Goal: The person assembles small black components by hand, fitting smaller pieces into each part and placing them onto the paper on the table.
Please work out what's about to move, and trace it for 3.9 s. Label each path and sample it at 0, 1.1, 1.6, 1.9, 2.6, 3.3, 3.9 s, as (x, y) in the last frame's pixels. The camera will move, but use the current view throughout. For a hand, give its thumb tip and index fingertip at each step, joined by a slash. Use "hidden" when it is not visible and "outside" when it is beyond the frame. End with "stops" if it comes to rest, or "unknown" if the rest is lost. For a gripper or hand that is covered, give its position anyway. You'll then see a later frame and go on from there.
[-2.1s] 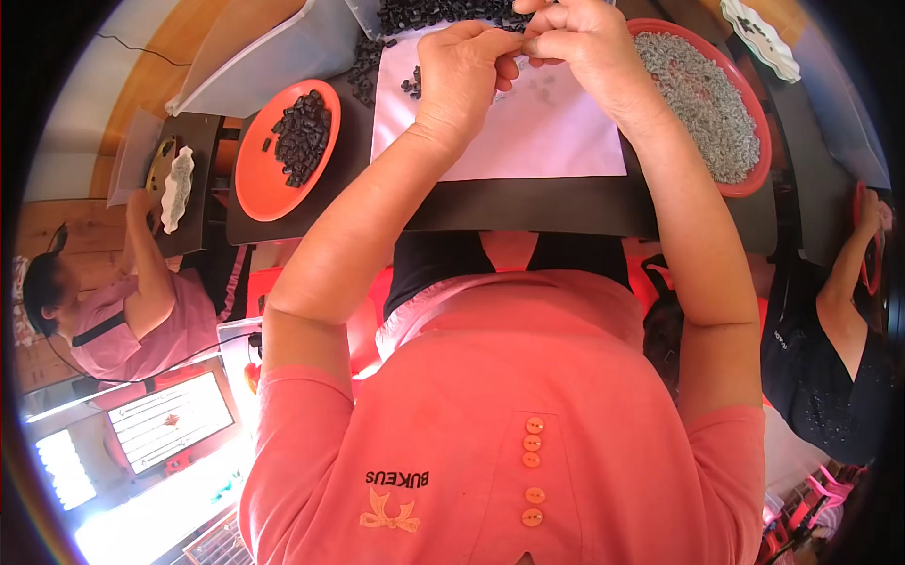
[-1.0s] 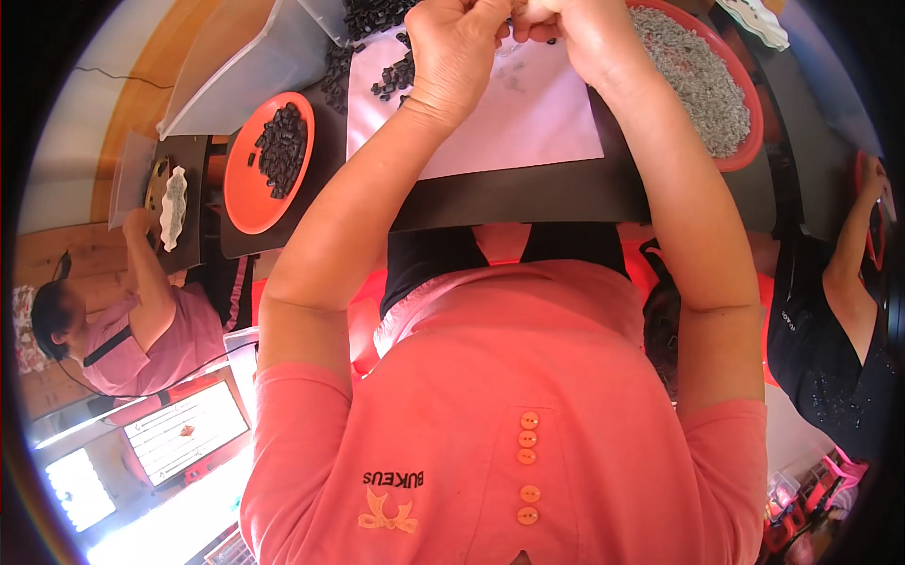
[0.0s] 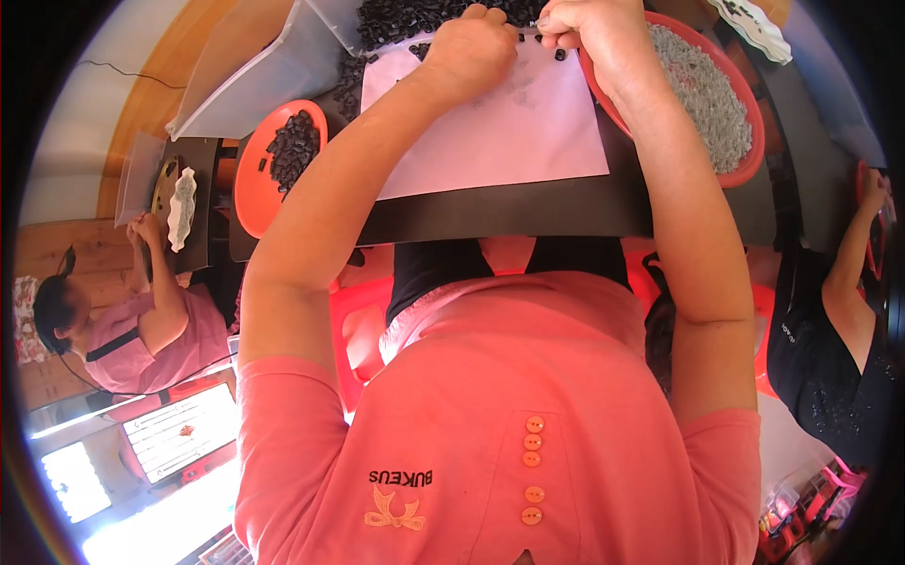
small black plastic component: hidden hidden hidden hidden (532, 51) (534, 50) (515, 35)
left hand: (505, 50)/(499, 45) (530, 57)/(529, 59) (538, 82)/(536, 67) (537, 83)/(529, 75) (523, 56)/(520, 57) (524, 56)/(519, 56) (510, 36)/(513, 47)
right hand: (550, 17)/outside (542, 36)/(533, 16) (558, 16)/outside (559, 16)/outside (550, 40)/(539, 22) (550, 37)/(541, 17) (522, 47)/(513, 29)

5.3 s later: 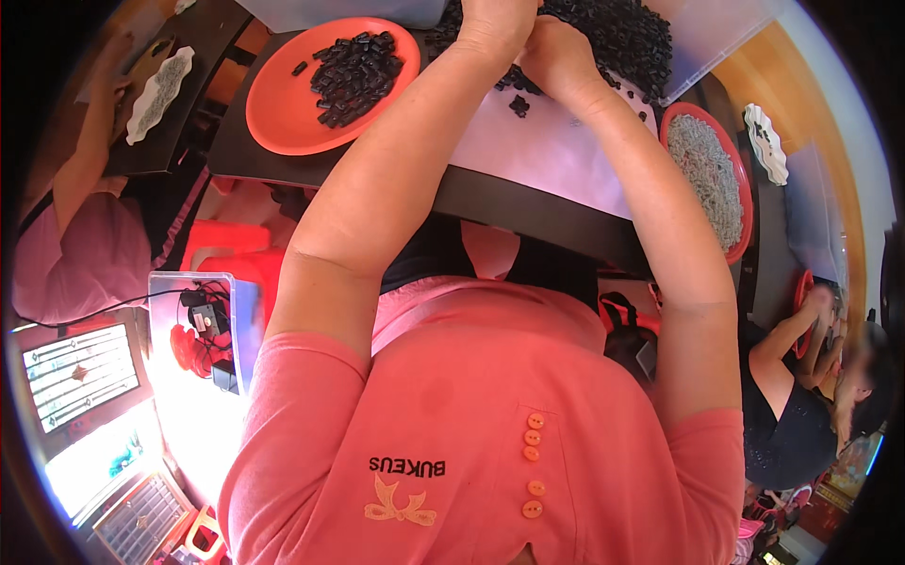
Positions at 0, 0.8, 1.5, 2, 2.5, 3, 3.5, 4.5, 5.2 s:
small black plastic component: hidden hidden hidden hidden hidden (615, 33) (613, 40) (616, 49) (612, 54)
left hand: outside outside outside/(561, 4) (558, 13)/(567, 25) (553, 10)/(565, 21) (592, 25)/(595, 41) (595, 34)/(599, 47) (603, 39)/(600, 55) (598, 46)/(596, 60)
right hand: (516, 47)/(514, 38) (525, 57)/(513, 47) (543, 53)/(532, 43) (553, 75)/(542, 58) (553, 69)/(547, 54) (627, 36)/(624, 24) (623, 41)/(621, 31) (625, 50)/(629, 44) (620, 57)/(618, 45)

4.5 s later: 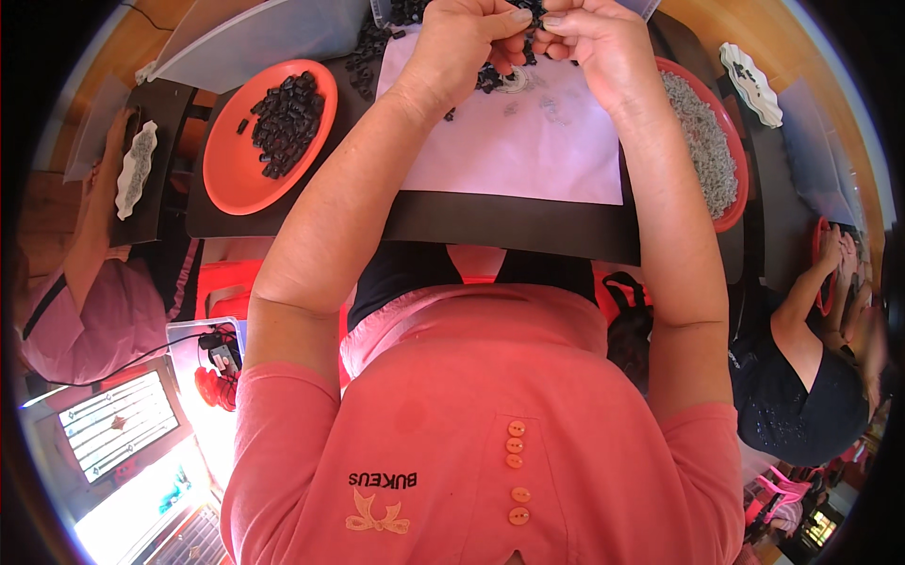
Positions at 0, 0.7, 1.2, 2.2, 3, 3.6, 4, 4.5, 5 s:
small black plastic component: (537, 18) (537, 25) (539, 26) (541, 31) (529, 32) (534, 34) (537, 34) stops
left hand: (520, 12)/(522, 29) (520, 21)/(523, 36) (524, 24)/(525, 37) (530, 33)/(528, 47) (519, 28)/(515, 43) (521, 34)/(522, 36) (509, 37)/(513, 39) (527, 29)/(530, 39) (514, 35)/(527, 36)
right hand: (549, 16)/(550, 8) (546, 25)/(538, 13) (546, 28)/(532, 14) (564, 28)/(545, 15) (530, 40)/(515, 13) (534, 38)/(521, 24) (521, 40)/(505, 33) (541, 35)/(533, 22) (531, 39)/(514, 25)

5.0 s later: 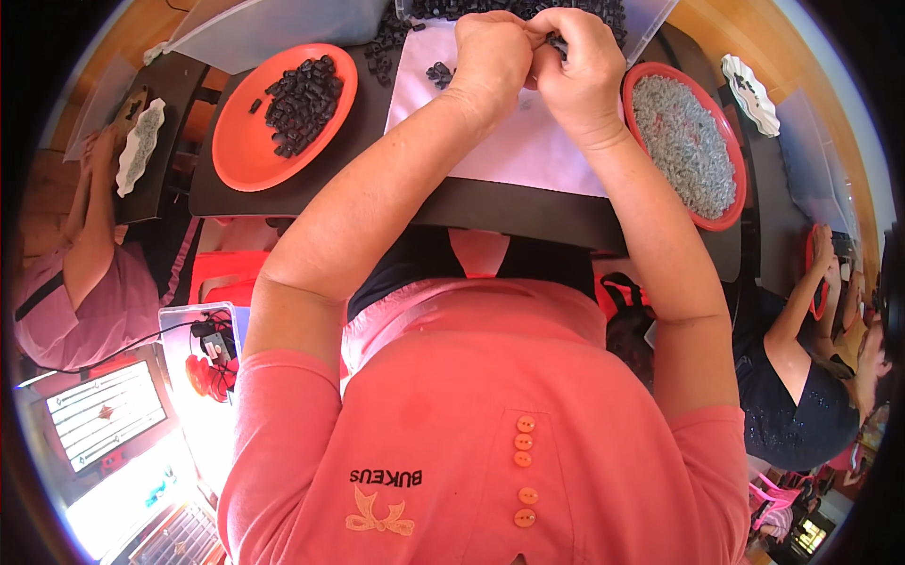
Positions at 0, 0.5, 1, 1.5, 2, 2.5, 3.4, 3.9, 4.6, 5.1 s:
left hand: (531, 35)/(543, 37) (544, 31)/(549, 44) (547, 36)/(553, 49) (544, 37)/(554, 53) (541, 41)/(542, 50) (550, 40)/(549, 51) (536, 39)/(532, 50) (527, 41)/(522, 43) (524, 52)/(539, 57) (540, 36)/(546, 43)
right hand: (549, 39)/(536, 25) (571, 25)/(566, 14) (573, 35)/(567, 20) (581, 24)/(578, 17) (566, 32)/(554, 27) (576, 36)/(566, 24) (559, 35)/(553, 17) (548, 38)/(536, 21) (515, 44)/(521, 31) (554, 46)/(541, 15)

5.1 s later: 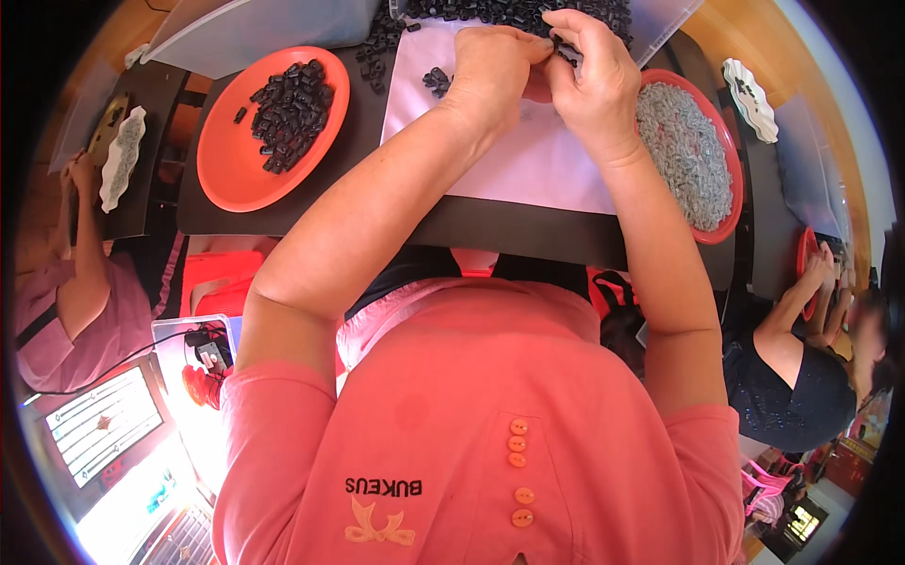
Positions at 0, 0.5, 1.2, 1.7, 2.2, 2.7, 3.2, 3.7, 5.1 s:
right hand: (561, 52)/(551, 20) (555, 64)/(535, 38) (589, 45)/(597, 32) (580, 37)/(567, 22) (575, 37)/(566, 22) (579, 36)/(570, 24) (583, 42)/(568, 28) stops

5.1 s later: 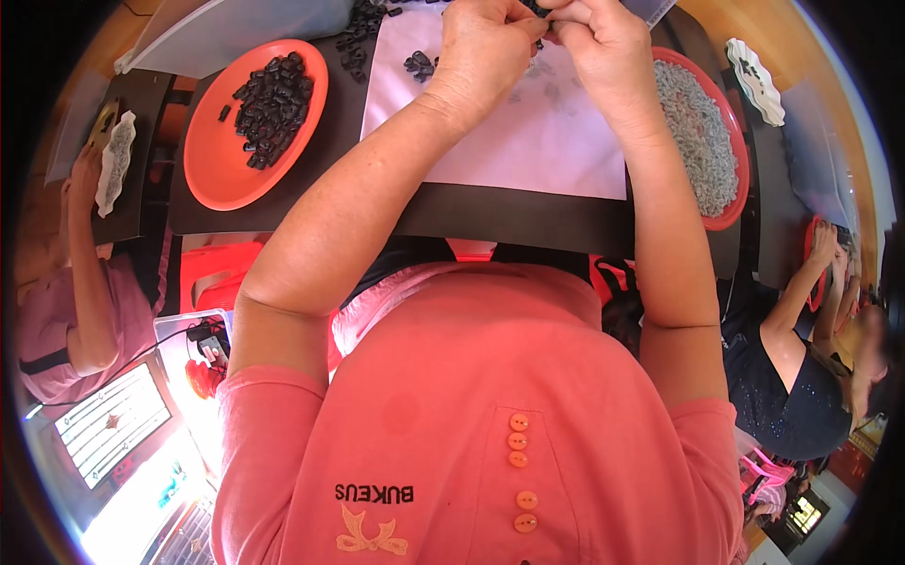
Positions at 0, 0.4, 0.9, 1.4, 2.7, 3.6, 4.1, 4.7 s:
left hand: (544, 26)/(540, 35) (525, 20)/(520, 29) (536, 25)/(543, 38) (534, 24)/(538, 38) (534, 21)/(538, 23) (518, 12)/(534, 19) (532, 10)/(541, 21) (532, 8)/(538, 16)
right hand: (572, 20)/(554, 2) (551, 31)/(533, 19) (566, 26)/(559, 8) (577, 14)/(556, 0) (557, 33)/outside (550, 18)/outside (566, 10)/outside (560, 6)/outside

